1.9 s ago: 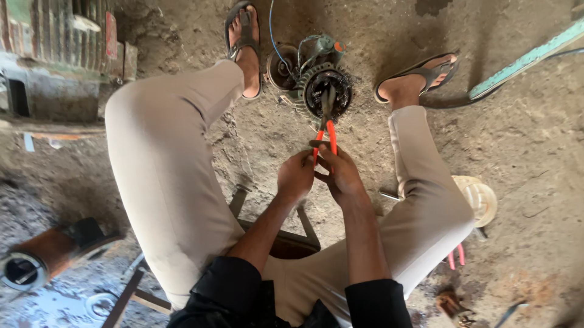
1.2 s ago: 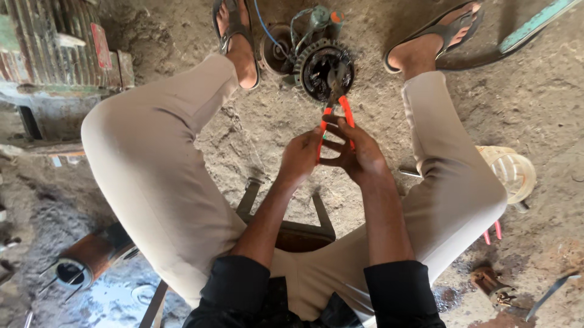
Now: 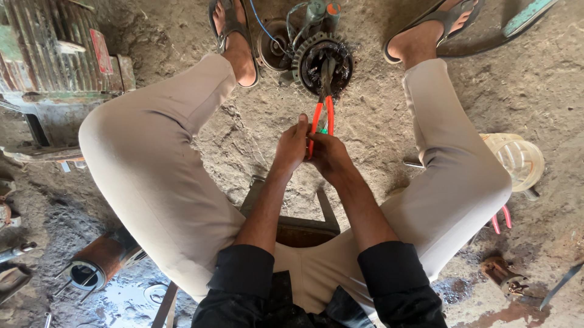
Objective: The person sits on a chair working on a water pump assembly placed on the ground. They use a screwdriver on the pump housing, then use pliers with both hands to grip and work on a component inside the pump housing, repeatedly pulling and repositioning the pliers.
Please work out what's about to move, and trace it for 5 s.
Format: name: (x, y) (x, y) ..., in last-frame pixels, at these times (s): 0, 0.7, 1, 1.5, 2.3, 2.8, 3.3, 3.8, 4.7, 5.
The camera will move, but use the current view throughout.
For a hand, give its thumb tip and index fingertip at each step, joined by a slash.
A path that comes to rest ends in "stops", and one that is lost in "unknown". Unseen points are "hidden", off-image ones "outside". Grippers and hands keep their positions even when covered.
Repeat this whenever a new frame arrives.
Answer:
orange-handled pliers: (325, 100) (321, 100) (325, 104) (327, 103) (321, 107) (321, 108) (317, 105) (312, 106) (314, 97) (312, 98)
left hand: (305, 114)/(313, 128) (319, 116)/(311, 135) (332, 118)/(309, 140) (338, 114)/(314, 138) (337, 127)/(322, 135) (333, 128)/(319, 133) (331, 131)/(306, 126) (323, 130)/(312, 123) (324, 124)/(301, 121) (320, 123)/(303, 124)
right hand: (311, 129)/(301, 134) (308, 134)/(294, 135) (312, 134)/(302, 137) (319, 132)/(313, 138) (304, 140)/(298, 139) (306, 131)/(300, 138) (308, 121)/(294, 120) (302, 114)/(290, 114) stops

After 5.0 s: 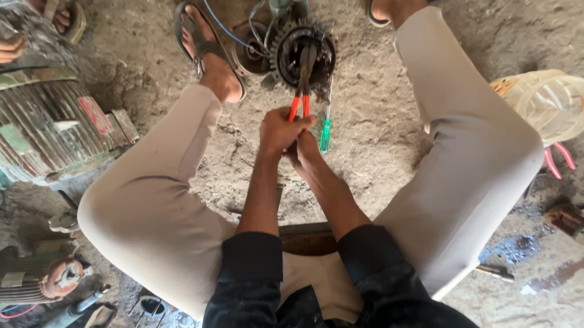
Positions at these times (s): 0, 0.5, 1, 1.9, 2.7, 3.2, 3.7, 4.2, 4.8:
left hand: (316, 118)/(301, 121) (319, 109)/(310, 120) (322, 115)/(296, 112) (316, 122)/(298, 127) (317, 126)/(300, 121) (317, 125)/(294, 126) (317, 121)/(296, 131) (314, 119)/(312, 115) (314, 122)/(294, 118)
right hand: (295, 114)/(281, 115) (297, 109)/(288, 119) (294, 118)/(282, 121) (293, 115)/(279, 117) (294, 124)/(283, 122) (293, 124)/(282, 125) (295, 121)/(281, 123) (288, 122)/(292, 128) (292, 126)/(280, 129)

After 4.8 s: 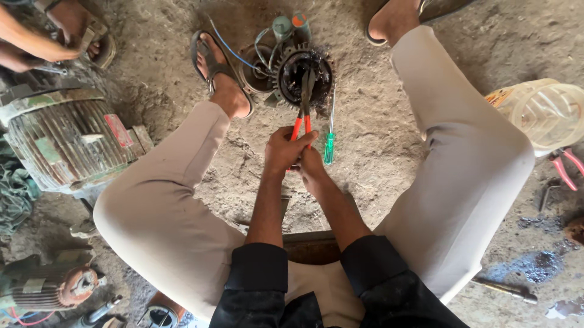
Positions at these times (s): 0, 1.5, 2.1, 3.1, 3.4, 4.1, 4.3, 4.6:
orange-handled pliers: (304, 115) (305, 113) (305, 105) (307, 102) (311, 108) (307, 103) stops
left hand: (317, 133)/(299, 131) (322, 132)/(294, 128) (321, 121)/(295, 123) (320, 119)/(300, 127) (319, 120)/(311, 132) (320, 118)/(303, 128) (306, 115)/(294, 118) (306, 113)/(295, 115)
right hand: (297, 138)/(286, 141) (300, 128)/(289, 134) (309, 117)/(286, 122) (311, 119)/(291, 120) (303, 127)/(293, 139) (305, 121)/(291, 125) (298, 129)/(284, 129) (299, 123)/(290, 133)

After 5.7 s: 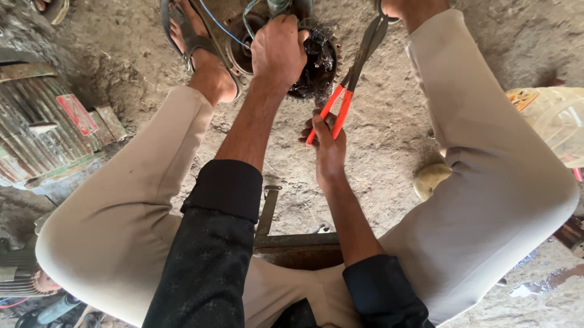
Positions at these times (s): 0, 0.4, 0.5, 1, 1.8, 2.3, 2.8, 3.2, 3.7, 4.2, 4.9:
orange-handled pliers: (347, 87) (355, 87) (354, 87) (351, 86) (324, 99) (309, 101) (314, 99) (313, 93) (303, 97) (304, 98) (299, 101)
left hand: (306, 33)/(294, 29) (306, 59)/(304, 38) (305, 64)/(305, 43) (295, 90)/(305, 46) (265, 67)/(264, 50) (278, 93)/(272, 87) (303, 108)/(295, 102) (291, 112)/(291, 108) (250, 109)/(265, 107) (244, 113)/(270, 108) (248, 122)/(283, 116)
right hand: (317, 118)/(313, 113) (323, 115)/(317, 114) (323, 115)/(316, 113) (321, 115)/(315, 119) (304, 139)/(292, 131) (307, 133)/(290, 142) (314, 124)/(298, 138) (314, 113)/(291, 130) (282, 118)/(282, 127) (288, 115)/(279, 123) (284, 125)/(295, 124)

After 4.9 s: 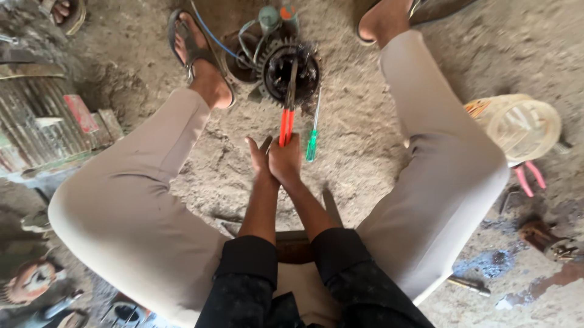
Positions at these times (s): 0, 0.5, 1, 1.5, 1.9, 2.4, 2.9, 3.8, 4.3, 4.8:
orange-handled pliers: (288, 108) (293, 106) (292, 103) (297, 121) (338, 101) (330, 103) (327, 103) (332, 104) (326, 106) (329, 112)
left hand: (242, 128)/(274, 125) (251, 122)/(281, 119) (233, 136)/(254, 139) (263, 83)/(247, 75) (297, 64)/(274, 25) (290, 56)/(281, 42) (289, 61)/(283, 39) (302, 82)/(299, 60) (304, 82)/(299, 57) (313, 81)/(313, 57)
right hand: (274, 128)/(284, 128) (279, 123)/(270, 127) (271, 124)/(272, 131) (276, 136)/(285, 135) (305, 118)/(304, 115) (301, 122)/(299, 119) (299, 122)/(296, 120) (305, 126)/(300, 127) (301, 131)/(301, 131) (305, 136)/(303, 136)

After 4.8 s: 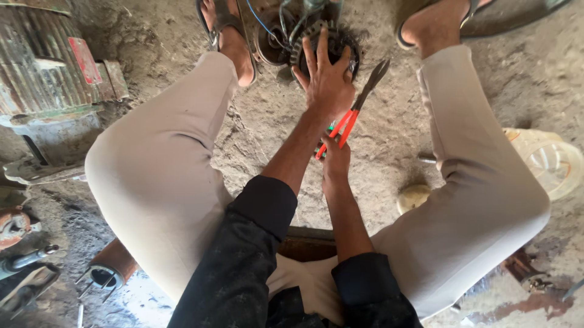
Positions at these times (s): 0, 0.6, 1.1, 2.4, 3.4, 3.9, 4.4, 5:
orange-handled pliers: (353, 110) (340, 102) (341, 94) (333, 92) (335, 94) (329, 92) (329, 98) (330, 93)
left hand: (346, 76)/(351, 49) (306, 80)/(303, 71) (321, 94)/(317, 85) (288, 100)/(297, 102) (291, 101)/(302, 103) (290, 103)/(302, 106) (289, 105)/(300, 111) (289, 103)/(305, 110)
right hand: (323, 130)/(320, 131) (341, 119)/(317, 130) (339, 113)/(324, 121) (315, 117)/(312, 121) (332, 112)/(312, 124) (317, 117)/(307, 123) (318, 123)/(308, 128) (317, 118)/(310, 122)

